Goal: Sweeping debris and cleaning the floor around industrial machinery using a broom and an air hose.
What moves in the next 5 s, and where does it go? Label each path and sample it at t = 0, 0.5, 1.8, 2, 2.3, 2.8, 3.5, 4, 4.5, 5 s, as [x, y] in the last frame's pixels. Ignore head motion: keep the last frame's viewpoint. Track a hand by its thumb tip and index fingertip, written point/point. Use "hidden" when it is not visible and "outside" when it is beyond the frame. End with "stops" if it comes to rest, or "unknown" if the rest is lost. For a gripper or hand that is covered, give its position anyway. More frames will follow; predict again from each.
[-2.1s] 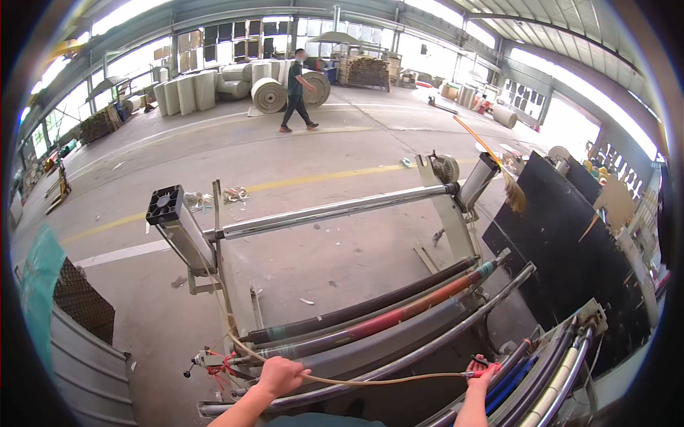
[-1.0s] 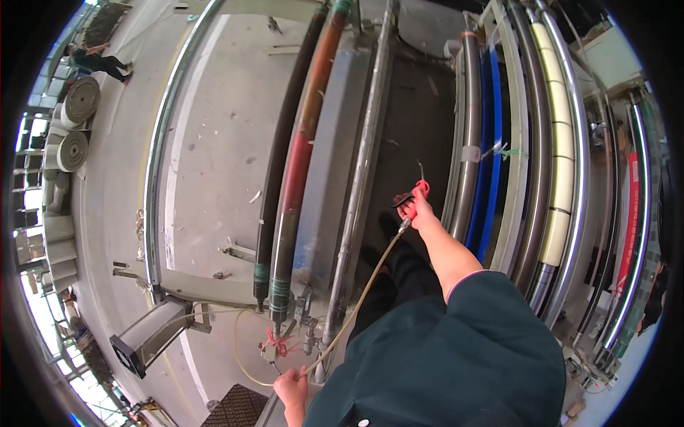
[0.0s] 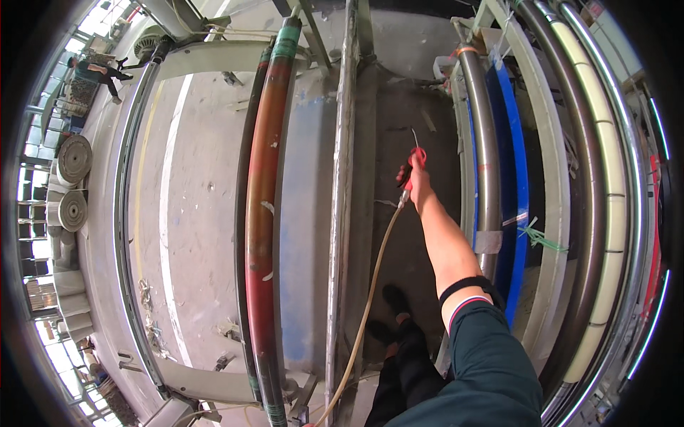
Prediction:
red air blow gun with hose: [414, 169] [428, 232] [457, 221] [453, 139] [437, 72] [433, 57] [441, 118] [556, 302] [145, 372] outside
left hand: outside [329, 426]/[323, 423] outside outside [343, 311]/[336, 314] [359, 246]/[350, 250] outside outside outside outside
right hand: [420, 152]/[406, 163] [433, 224]/[419, 235] [448, 184]/[429, 192] [446, 140]/[433, 149] [444, 101]/[438, 112] [442, 87]/[437, 97] [439, 134]/[421, 143] [499, 151]/[475, 164] [189, 227]/[200, 254] [131, 324]/[149, 345]

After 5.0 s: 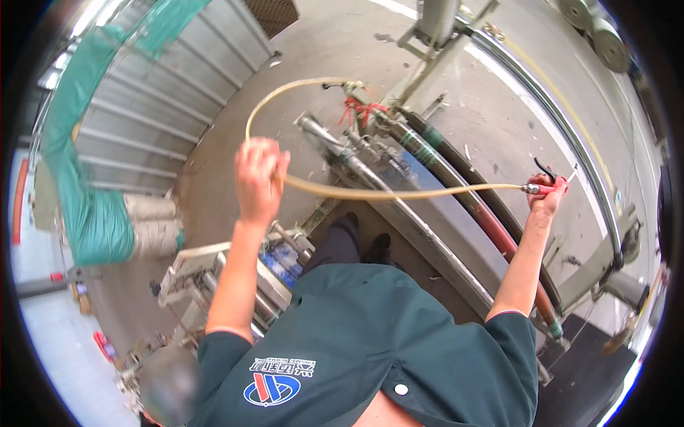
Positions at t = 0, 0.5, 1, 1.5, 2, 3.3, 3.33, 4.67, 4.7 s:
red air blow gun with hose: [548, 187] [536, 120] [448, 45] outside outside outside outside hidden hidden
left hand: [286, 157]/[279, 161] [241, 34]/[232, 39] [234, 68]/[234, 49] [215, 105]/[216, 102] [254, 36]/[255, 35] outside outside [583, 81]/[582, 81] [587, 86]/[586, 85]
right hand: [566, 183]/[548, 166] [572, 132]/[560, 119] [455, 30]/[448, 28] outside outside outside outside [654, 160]/[651, 163] [656, 165]/[653, 169]

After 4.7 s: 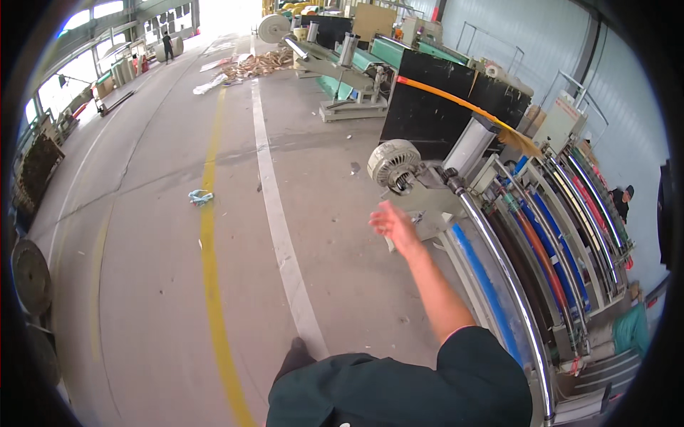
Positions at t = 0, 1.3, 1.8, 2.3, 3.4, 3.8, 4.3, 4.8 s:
orange-handled broom: [478, 110] [431, 83] [423, 112] [426, 147] [397, 127] [355, 128] [431, 126] [430, 127]
left hand: [281, 417]/[279, 418] [270, 124]/[268, 126] [386, 45]/[389, 40] [399, 50]/[401, 48] unknown
right hand: [384, 207]/[376, 211] [408, 87]/[410, 91] [410, 127]/[408, 129] [411, 160]/[411, 163] [378, 141]/[379, 145] [323, 129]/[324, 134] [411, 139]/[414, 144] [404, 139]/[406, 145]

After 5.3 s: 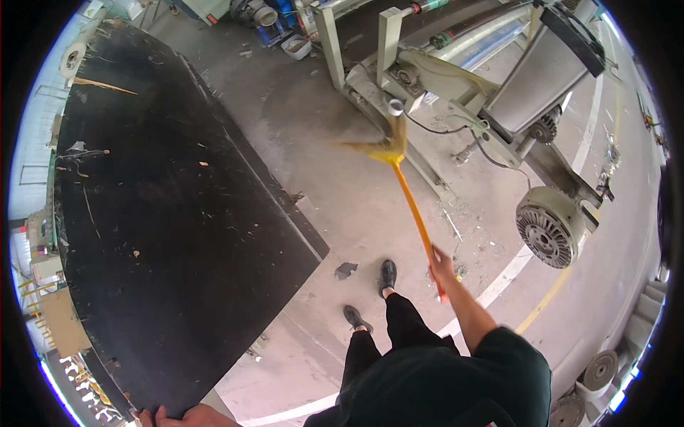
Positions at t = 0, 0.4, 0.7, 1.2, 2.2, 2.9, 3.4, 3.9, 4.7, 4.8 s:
orange-handled broom: [410, 200] [379, 175] [405, 178] [387, 211] [421, 303] [467, 292] [359, 137] [262, 61] outside outside
left hand: [159, 425]/[160, 406] outside/[164, 406] [164, 425]/[164, 405] [165, 423]/[156, 403] [172, 426]/[170, 406] outside/[183, 412] [160, 327]/[135, 315] [96, 55]/[81, 56] [111, 28]/[106, 29] [118, 21]/[114, 21]
right hand: [430, 251]/[431, 244] [416, 231]/[418, 220] [420, 230]/[423, 222] [409, 274]/[411, 265] [429, 354]/[432, 345] [473, 333]/[471, 327] [413, 172]/[408, 167] [304, 65]/[304, 70] outside outside/[225, 1]

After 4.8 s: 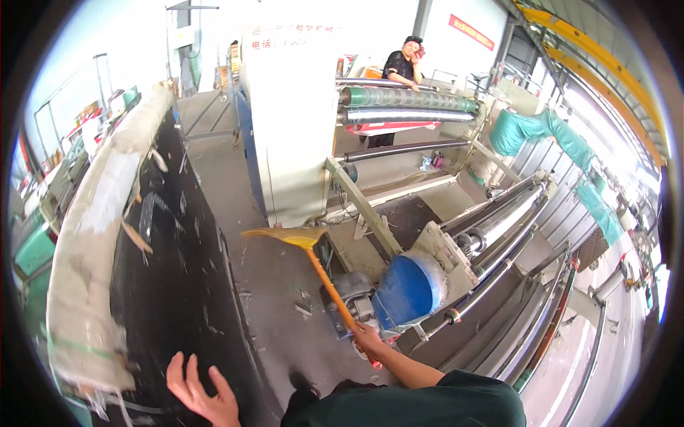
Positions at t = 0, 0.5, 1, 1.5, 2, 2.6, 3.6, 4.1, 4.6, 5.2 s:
orange-handled broom: [328, 284] [365, 241] [365, 232] [363, 241] [325, 258] [318, 256] [269, 271] [269, 250] [282, 251] [313, 337]
left hand: [206, 370]/[191, 357] [197, 236]/[192, 225] [240, 245]/[239, 237] [251, 232]/[250, 226] [248, 230]/[248, 225] [243, 239]/[241, 235] unknown
right hand: [353, 328]/[353, 324] [355, 261]/[350, 265] [358, 249]/[358, 252] [363, 255]/[360, 259] [331, 286]/[330, 289] [326, 279]/[323, 282] [291, 281]/[293, 283] [296, 267]/[296, 263] [287, 272]/[291, 271] [319, 357]/[318, 360]

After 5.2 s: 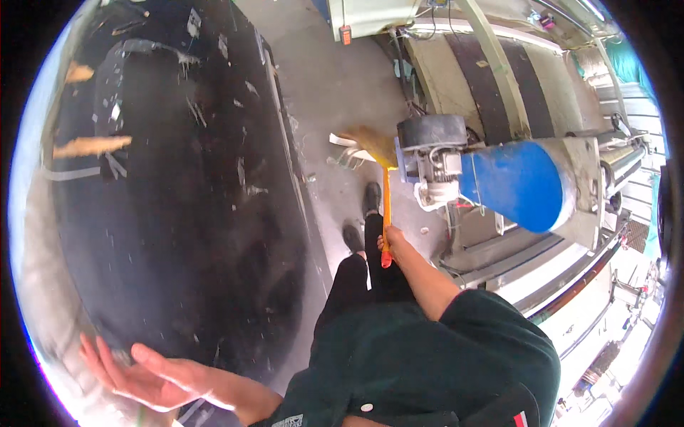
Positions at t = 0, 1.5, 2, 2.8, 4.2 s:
orange-handled broom: [386, 194] [405, 228] [409, 299] [392, 327] [398, 401]
left hand: [124, 336]/[93, 332] [311, 420]/[300, 420] outside outside outside
right hand: [387, 223]/[386, 226] [414, 256]/[417, 246] [416, 327]/[418, 319] [406, 342]/[404, 334] [397, 417]/[400, 412]

